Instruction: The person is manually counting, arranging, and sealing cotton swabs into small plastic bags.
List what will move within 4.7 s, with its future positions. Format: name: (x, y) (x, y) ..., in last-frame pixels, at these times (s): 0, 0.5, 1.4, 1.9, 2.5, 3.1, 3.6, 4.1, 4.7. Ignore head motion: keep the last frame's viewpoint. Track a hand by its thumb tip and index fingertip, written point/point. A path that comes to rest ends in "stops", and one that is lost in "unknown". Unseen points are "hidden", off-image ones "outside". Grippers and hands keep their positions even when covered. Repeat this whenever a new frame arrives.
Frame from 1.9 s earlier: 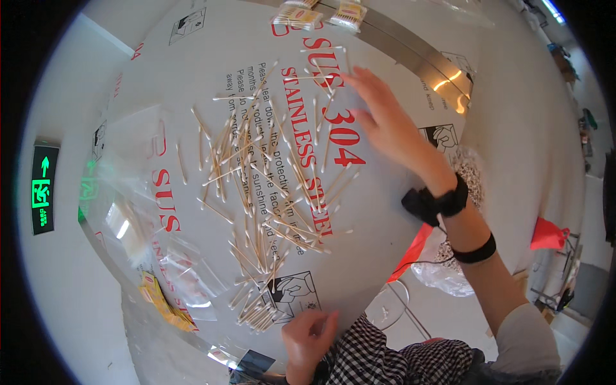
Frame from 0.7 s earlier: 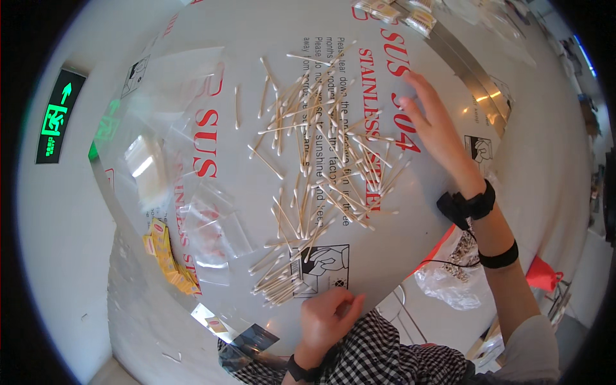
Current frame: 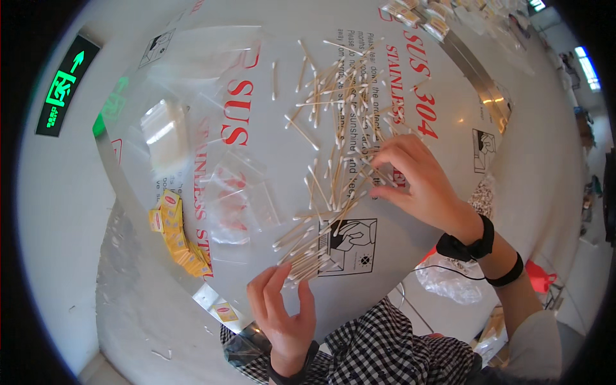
row of aligned cotton swabs: (306, 260) (305, 259) (292, 264) (316, 254) (317, 264) (319, 268) (320, 271) (330, 271) (311, 270)
loose pile of cotton swabs: (351, 116) (354, 110) (365, 147) stops
left hand: (300, 283)/(288, 266) (319, 265)/(290, 228) (276, 268)/(253, 225) (352, 275)/(294, 236) (360, 275)/(293, 253) (362, 274)/(297, 256) (354, 277)/(297, 260) (364, 277)/(307, 261) (339, 279)/(267, 267)
right hand: (382, 190)/(385, 165) (390, 188)/(389, 176) (312, 230)/(312, 226) (329, 226)/(319, 223) (351, 226)/(344, 222) (337, 227)/(334, 219) (379, 264)/(383, 255) (322, 252)/(320, 247) (320, 218)/(309, 211)

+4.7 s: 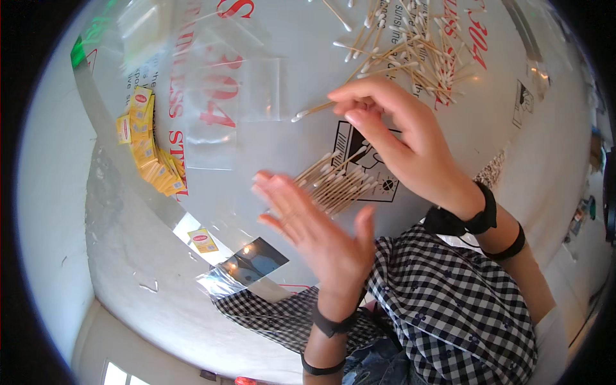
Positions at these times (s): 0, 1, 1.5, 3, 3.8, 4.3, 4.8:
row of aligned cotton swabs: (332, 187) (320, 190) (336, 178) (309, 201) (286, 239) (292, 231) (278, 216)
left hand: (369, 205)/(268, 179) (260, 246)/(240, 181) (381, 199)/(302, 168) (272, 265)/(250, 231) (231, 272)/(216, 225) (280, 244)/(262, 218) (278, 235)/(246, 201)
right hand: (356, 113)/(340, 102) (341, 176)/(316, 145) (438, 145)/(410, 97) unknown

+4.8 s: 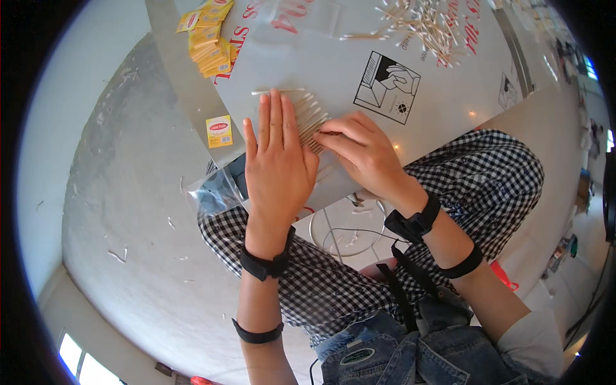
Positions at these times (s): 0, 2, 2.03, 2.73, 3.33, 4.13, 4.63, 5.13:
row of aligned cotton swabs: (304, 123) (297, 152) (298, 150) (312, 132) (314, 130) (307, 129) hidden hidden
small bunch of a few cotton swabs: hidden (290, 104) (292, 103) (302, 90) stops
left hand: (299, 142)/(285, 95) (282, 156)/(257, 122) (281, 156)/(258, 123) (320, 142)/(266, 106) (341, 163)/(293, 113) (335, 149)/(286, 110) unknown
right hand: (333, 152)/(322, 136) (331, 114)/(316, 95) (328, 113)/(313, 95) (368, 102)/(347, 88) (351, 117)/(345, 110) (347, 127)/(334, 129) (345, 129)/(333, 124) (343, 130)/(330, 120)

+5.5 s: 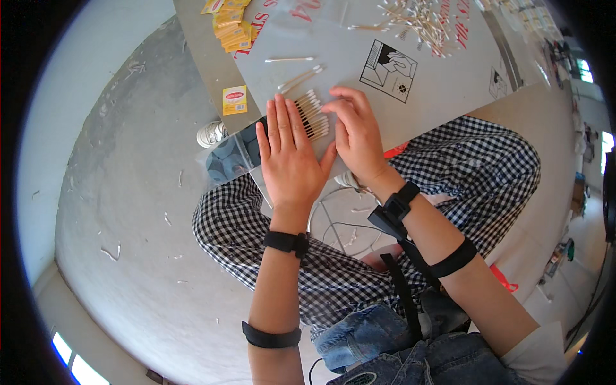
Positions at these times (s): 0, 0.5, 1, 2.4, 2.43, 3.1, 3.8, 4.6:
right hand: (340, 119)/(327, 108) (338, 117)/(322, 107) (330, 119)/(318, 103) (317, 75)/(315, 71) (321, 73)/(319, 69) (339, 116)/(334, 124) (340, 113)/(332, 117) (340, 111)/(328, 108)

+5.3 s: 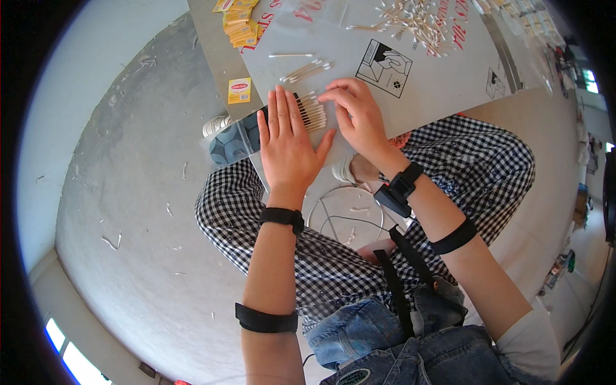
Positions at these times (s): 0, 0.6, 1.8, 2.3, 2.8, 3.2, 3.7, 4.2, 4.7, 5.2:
row of aligned cotton swabs: hidden (303, 116) (291, 126) (291, 128) (293, 128) (302, 122) (303, 122) (284, 121) (291, 122) (283, 131)
small clear plastic bag: (231, 145) (231, 145) (231, 145) (231, 145) (231, 145) (231, 145) (231, 145) (231, 145) (231, 145) (246, 142)
small bunch of a few cotton swabs: (304, 71) (299, 72) (297, 76) (297, 76) (300, 61) (313, 56) stops
right hand: (338, 105)/(325, 98) (331, 71)/(327, 64) (345, 98)/(331, 83) (295, 107)/(294, 93) (289, 106)/(283, 87) (298, 99)/(290, 82) (300, 98)/(292, 81) (273, 99)/(260, 80) (278, 101)/(262, 79) (275, 108)/(254, 83)

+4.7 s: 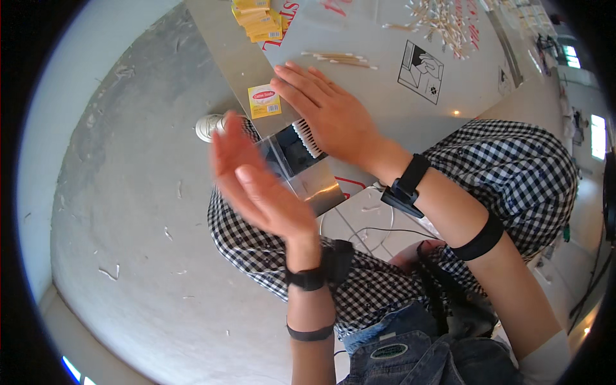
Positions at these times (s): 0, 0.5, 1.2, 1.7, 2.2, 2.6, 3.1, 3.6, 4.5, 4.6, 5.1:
row of aligned cotton swabs: (314, 136) (306, 147) (287, 154) (287, 154) (286, 154) (283, 156) (285, 163) (284, 167) (292, 157) (294, 154) (289, 156)
yellow label card: (264, 101) (264, 101) (264, 101) (264, 101) (264, 101) (264, 101) (264, 101) (264, 101) (311, 95) (332, 100) (312, 149)
small clear plastic bag: (267, 162) (258, 158) (255, 158) (258, 157) (258, 165) (270, 164) (282, 167) (281, 167) (287, 157) stops
left hand: (229, 164)/(217, 131) (262, 131)/(261, 146) (254, 130)/(260, 144) (257, 132)/(261, 141) (275, 179)/(258, 163) (276, 177)/(262, 138) (288, 178)/(275, 138) (293, 179)/(278, 141) (297, 178)/(272, 134) stops
right hand: (296, 111)/(276, 85) (294, 120)/(267, 91) (272, 127)/(255, 98) unknown

